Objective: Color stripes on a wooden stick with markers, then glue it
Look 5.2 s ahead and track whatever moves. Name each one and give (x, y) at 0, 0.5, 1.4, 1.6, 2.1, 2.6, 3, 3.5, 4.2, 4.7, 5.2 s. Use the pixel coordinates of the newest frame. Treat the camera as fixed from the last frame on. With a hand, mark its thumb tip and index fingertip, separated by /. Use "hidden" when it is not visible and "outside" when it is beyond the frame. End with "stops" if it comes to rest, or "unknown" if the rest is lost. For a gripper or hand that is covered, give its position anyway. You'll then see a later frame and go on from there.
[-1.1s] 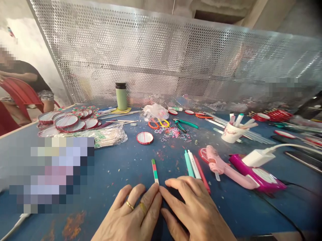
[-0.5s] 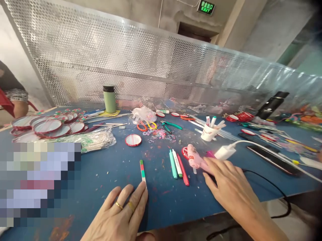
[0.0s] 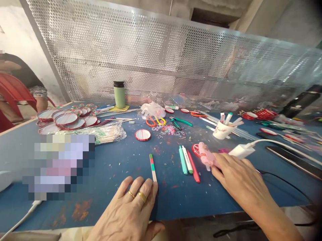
pink hot glue gun: (207, 157) (223, 171) (189, 174) (189, 173) (185, 173) (185, 172) (184, 173) (184, 172) (184, 173) stops
right hand: (217, 163)/(213, 160) (209, 185)/(211, 192) (186, 184)/(181, 184) (185, 184)/(178, 176) (182, 183)/(171, 171) (182, 183)/(173, 172) (182, 183)/(173, 173) (182, 182)/(175, 173) (183, 183)/(177, 175) (183, 184)/(176, 174) (182, 185)/(172, 173)

